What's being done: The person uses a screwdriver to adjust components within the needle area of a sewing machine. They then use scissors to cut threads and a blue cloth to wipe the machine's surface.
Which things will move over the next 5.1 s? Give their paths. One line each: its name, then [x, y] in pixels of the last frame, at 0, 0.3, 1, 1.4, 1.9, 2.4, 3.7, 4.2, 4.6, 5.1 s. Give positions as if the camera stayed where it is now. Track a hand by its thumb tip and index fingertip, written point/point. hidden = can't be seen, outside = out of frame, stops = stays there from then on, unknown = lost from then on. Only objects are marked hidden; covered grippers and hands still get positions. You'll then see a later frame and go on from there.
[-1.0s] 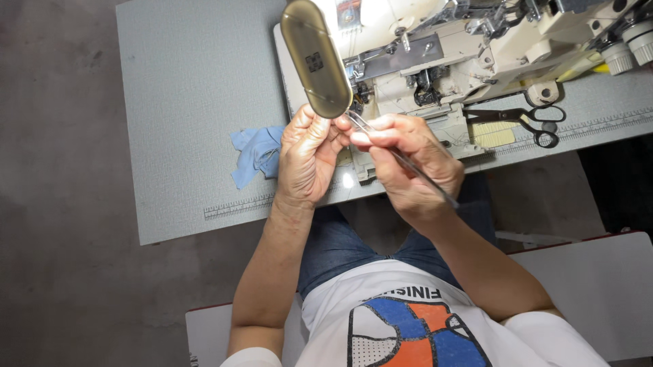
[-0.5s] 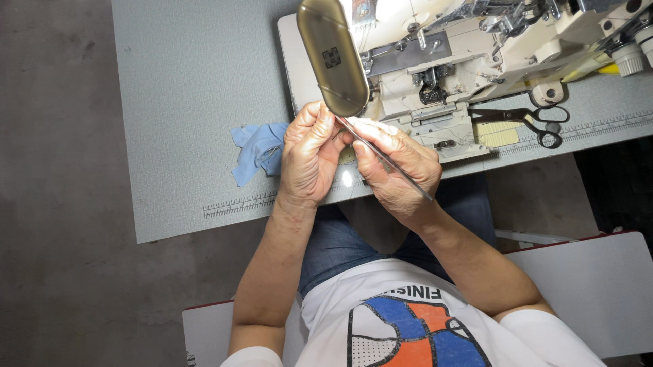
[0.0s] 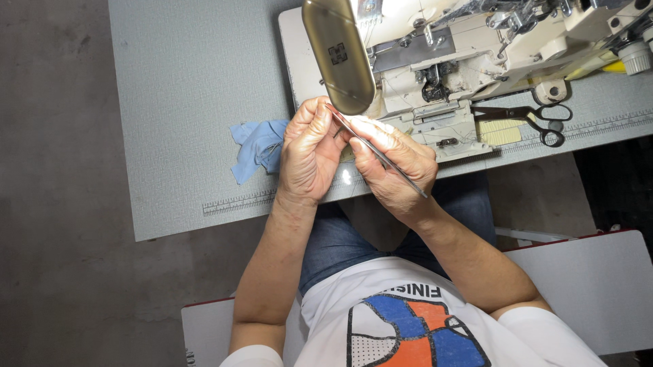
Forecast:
metal tweezers: [377, 153] [375, 151] [392, 151] [412, 130] [404, 104] [400, 103] [396, 107] [399, 108] [399, 111] [402, 118]
left hand: [325, 106]/[333, 105] [324, 106]/[332, 105] [289, 113]/[291, 93] [340, 80]/[333, 76] [351, 80]/[329, 83] [353, 89]/[331, 88] [355, 85]/[333, 86] [350, 83]/[333, 89] [343, 85]/[325, 94] [337, 90]/[337, 90]
right hand: [351, 141]/[353, 125] [350, 140]/[351, 126] [356, 129]/[358, 117] [383, 110]/[383, 102] [378, 88]/[381, 77] [376, 86]/[377, 75] [373, 85]/[374, 75] [372, 88]/[373, 77] [373, 88]/[375, 78] [358, 94]/[370, 86]

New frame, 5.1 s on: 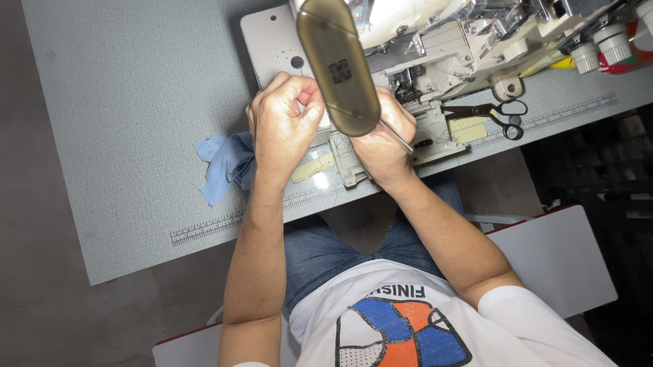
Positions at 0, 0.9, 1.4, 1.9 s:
metal tweezers: [386, 126] [336, 133] [336, 128] [322, 147]
left hand: [316, 100]/[316, 101] [316, 93]/[317, 96] [299, 94]/[300, 75] [282, 82]/[291, 73]
right hand: [338, 104]/[352, 95] [319, 111]/[315, 99] [320, 106]/[312, 94] [308, 133]/[300, 115]

